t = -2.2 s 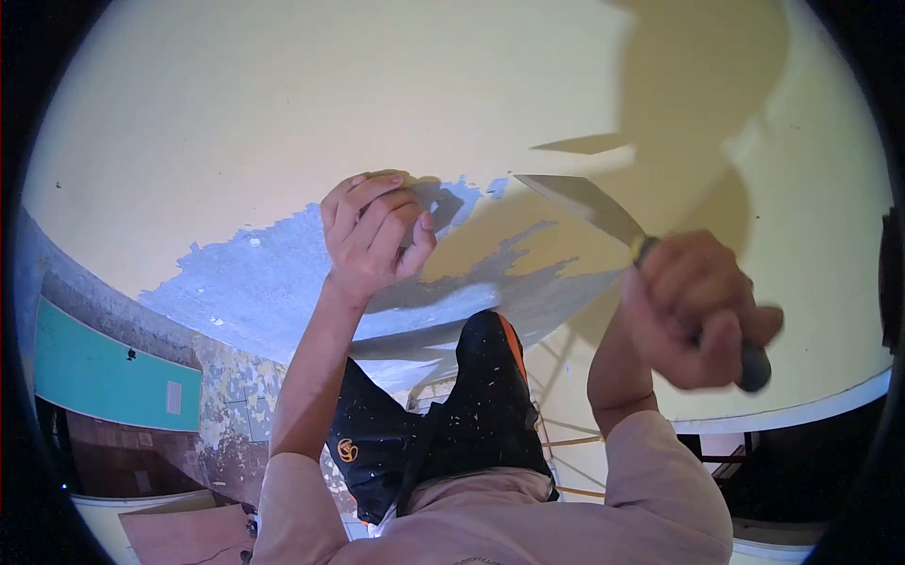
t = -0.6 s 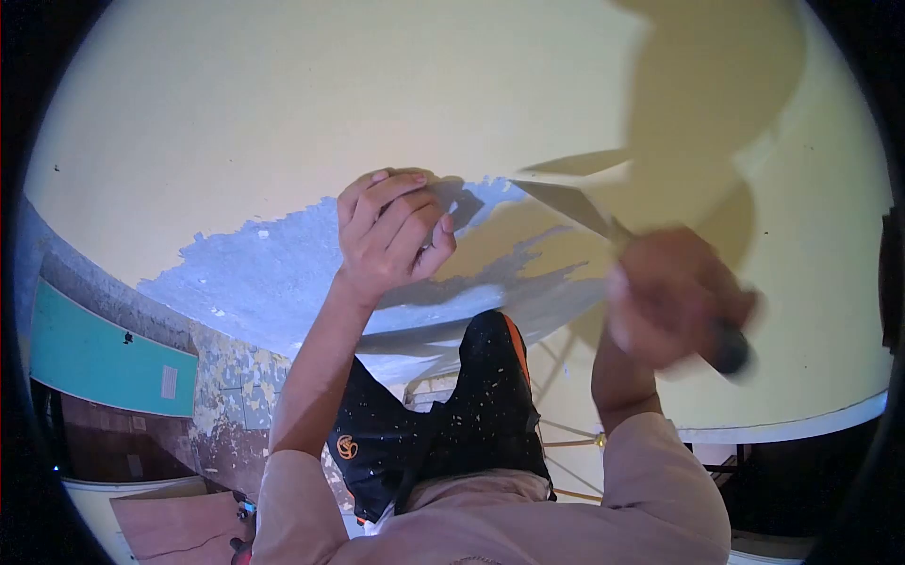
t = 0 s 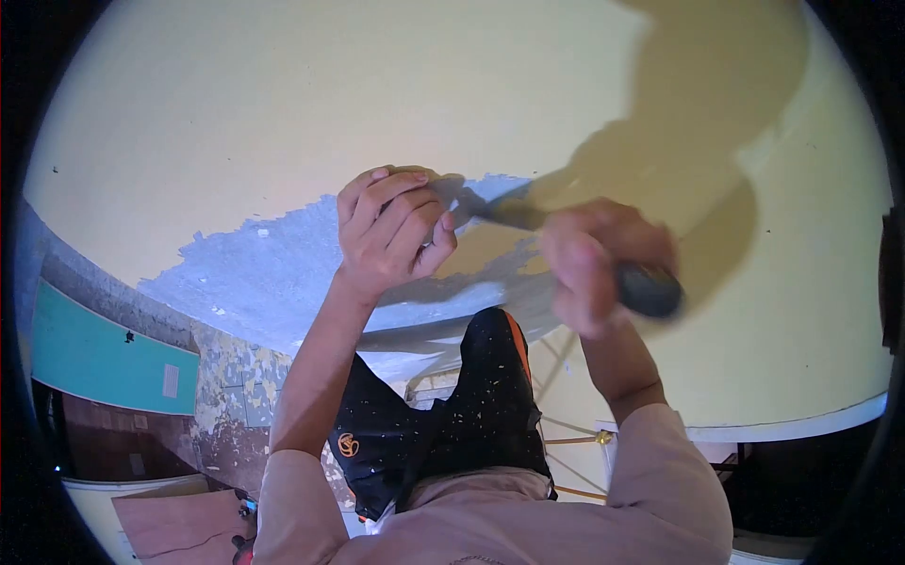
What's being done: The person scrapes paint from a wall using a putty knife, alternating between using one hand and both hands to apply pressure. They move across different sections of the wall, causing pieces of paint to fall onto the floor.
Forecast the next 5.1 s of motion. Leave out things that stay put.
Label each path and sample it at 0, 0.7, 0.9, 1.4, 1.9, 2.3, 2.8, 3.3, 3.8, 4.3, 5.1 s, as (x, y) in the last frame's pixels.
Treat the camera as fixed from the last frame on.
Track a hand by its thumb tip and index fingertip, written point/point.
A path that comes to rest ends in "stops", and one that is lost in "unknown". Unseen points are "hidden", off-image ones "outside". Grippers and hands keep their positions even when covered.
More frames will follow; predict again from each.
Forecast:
putty knife with gray and yellow handle: (554, 230) (641, 262) (669, 266) (668, 260) (703, 239) (619, 226) (626, 231) (640, 266) (642, 277) (645, 290) (623, 308)
right hand: (690, 315)/(683, 334) (691, 316)/(686, 327) (688, 294)/(674, 313) (665, 276)/(660, 286) (758, 265)/(744, 287) (675, 227)/(669, 250) (669, 247)/(660, 267) (671, 313)/(660, 321) (655, 316)/(644, 323) (670, 342)/(659, 333) (635, 355)/(641, 348)

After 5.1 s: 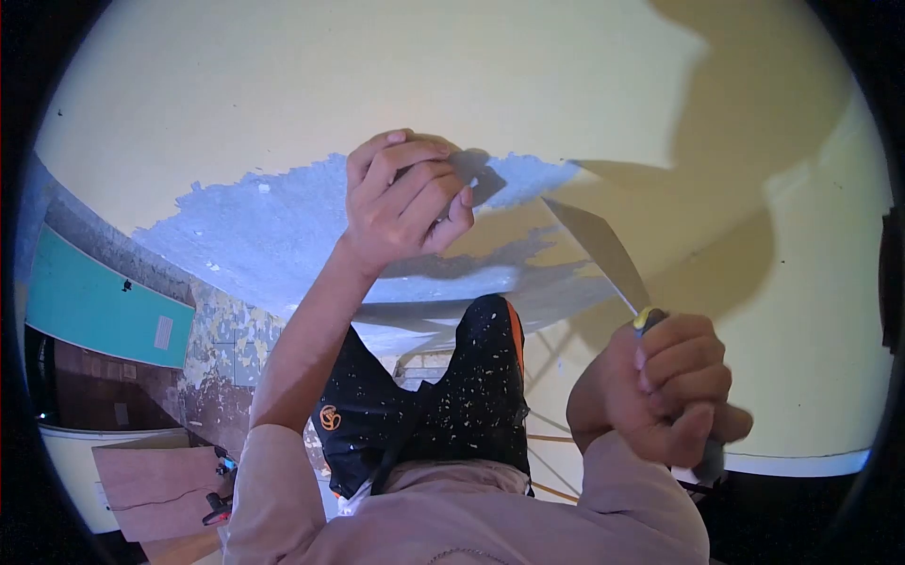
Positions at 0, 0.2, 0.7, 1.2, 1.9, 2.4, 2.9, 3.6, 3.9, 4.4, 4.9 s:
putty knife with gray and yellow handle: (643, 319) (602, 278) (552, 265) (589, 262) (670, 274) (696, 280) (663, 277) (597, 256) (649, 284) (615, 266) (581, 268)
right hand: (649, 373)/(655, 366) (641, 346)/(624, 352) (659, 386)/(659, 390) (638, 322)/(628, 322) (674, 307)/(674, 312) (712, 319)/(700, 324) (637, 285)/(637, 307) (628, 285)/(637, 320) (669, 330)/(668, 345) (632, 313)/(628, 330) (581, 302)/(591, 317)

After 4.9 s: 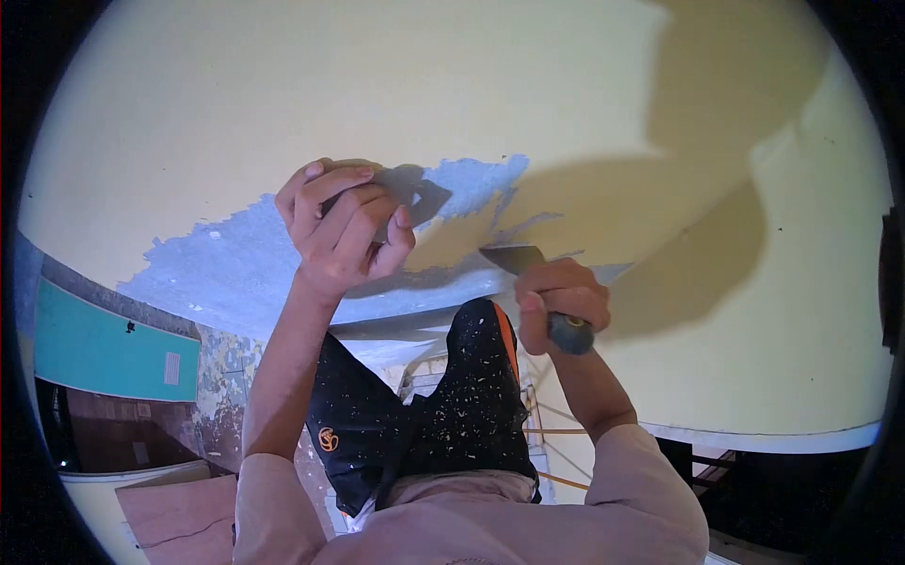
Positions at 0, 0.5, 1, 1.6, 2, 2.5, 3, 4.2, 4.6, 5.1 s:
putty knife with gray and yellow handle: (537, 274) (517, 281) (544, 288) (542, 279) (573, 290) (577, 299) (575, 247) (622, 271) (546, 272) (550, 259)
right hand: (539, 313)/(556, 327) (532, 300)/(528, 325) (572, 334)/(566, 343) (551, 283)/(547, 297) (579, 304)/(578, 316) (591, 326)/(592, 341) (686, 271)/(650, 296) (623, 322)/(633, 333) (593, 311)/(580, 325) (618, 300)/(617, 319)

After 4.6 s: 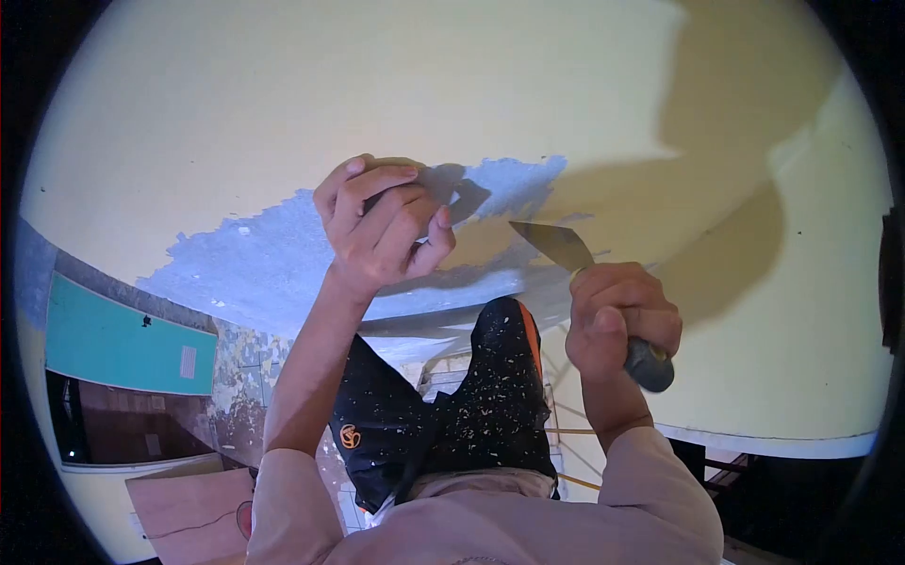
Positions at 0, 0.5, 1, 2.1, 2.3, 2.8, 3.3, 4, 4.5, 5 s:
putty knife with gray and yellow handle: (587, 273) (589, 260) (610, 278) (616, 291) (614, 294) (508, 288) (499, 299) (606, 313) (604, 301) (573, 277)
right hand: (633, 311)/(617, 325) (654, 301)/(652, 320) (566, 295)/(577, 307) (616, 344)/(616, 357) (646, 373)/(633, 387) (506, 303)/(536, 318) (503, 358)/(529, 363) (626, 387)/(609, 389) (640, 368)/(637, 387) (620, 348)/(600, 351)

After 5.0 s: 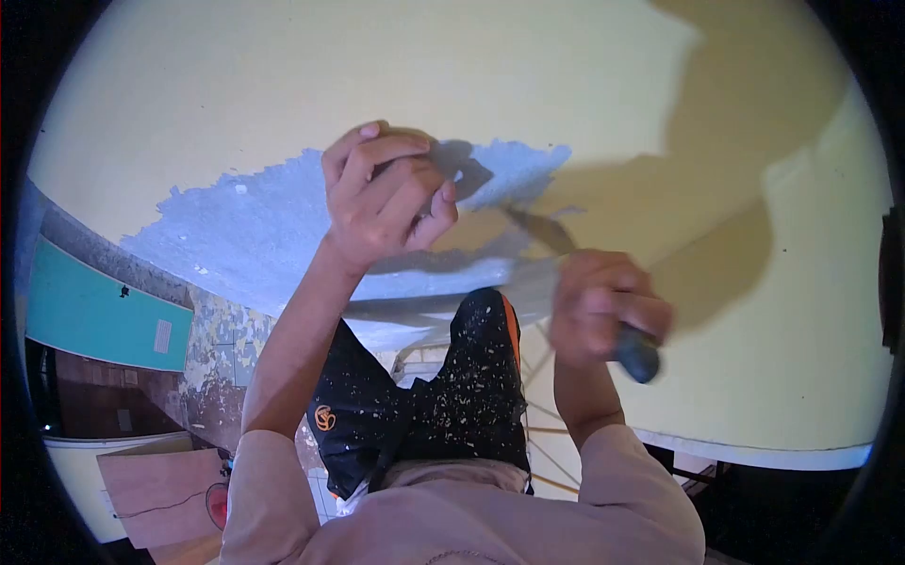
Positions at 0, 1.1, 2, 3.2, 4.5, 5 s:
putty knife with gray and yellow handle: (578, 258) (579, 261) (625, 272) (582, 259) (637, 284) (594, 280)
right hand: (622, 329)/(599, 335) (612, 337)/(614, 335) (664, 324)/(653, 335) (612, 304)/(611, 318) (641, 294)/(639, 300) (627, 298)/(622, 299)

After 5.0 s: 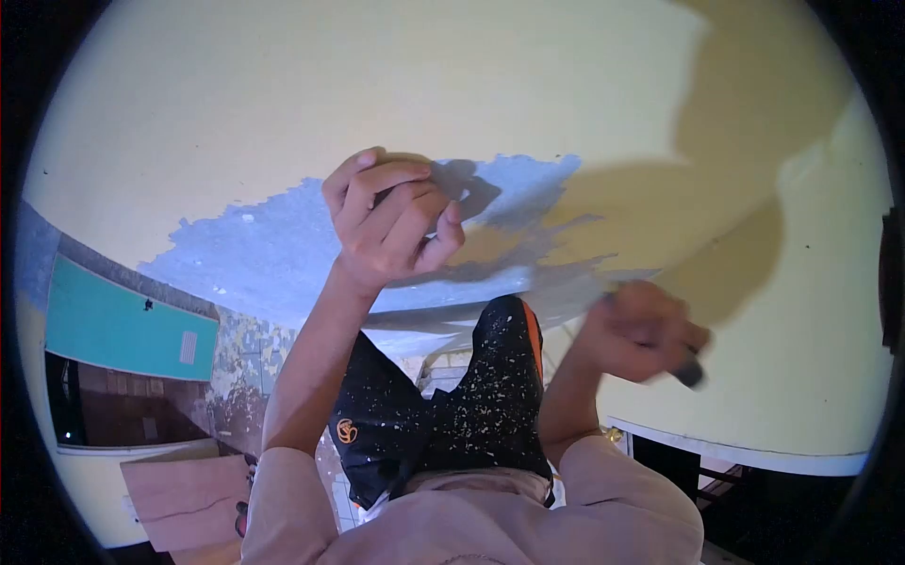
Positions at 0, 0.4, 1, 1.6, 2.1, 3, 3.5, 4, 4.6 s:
putty knife with gray and yellow handle: (608, 294) (560, 274) (509, 293) (576, 296) (530, 290) (765, 366) (483, 315) (577, 343) (623, 329)
left hand: (447, 197)/(434, 211) (448, 194)/(436, 205) (447, 196)/(435, 207) (445, 194)/(432, 205) (444, 202)/(435, 214) (402, 236)/(416, 216) stops
right hand: (643, 311)/(637, 313) (642, 311)/(641, 311) (493, 317)/(524, 349) (579, 358)/(603, 380) (543, 356)/(548, 364) (802, 479)/(780, 466) (495, 379)/(511, 374) (589, 452)/(594, 433) (644, 372)/(643, 367)

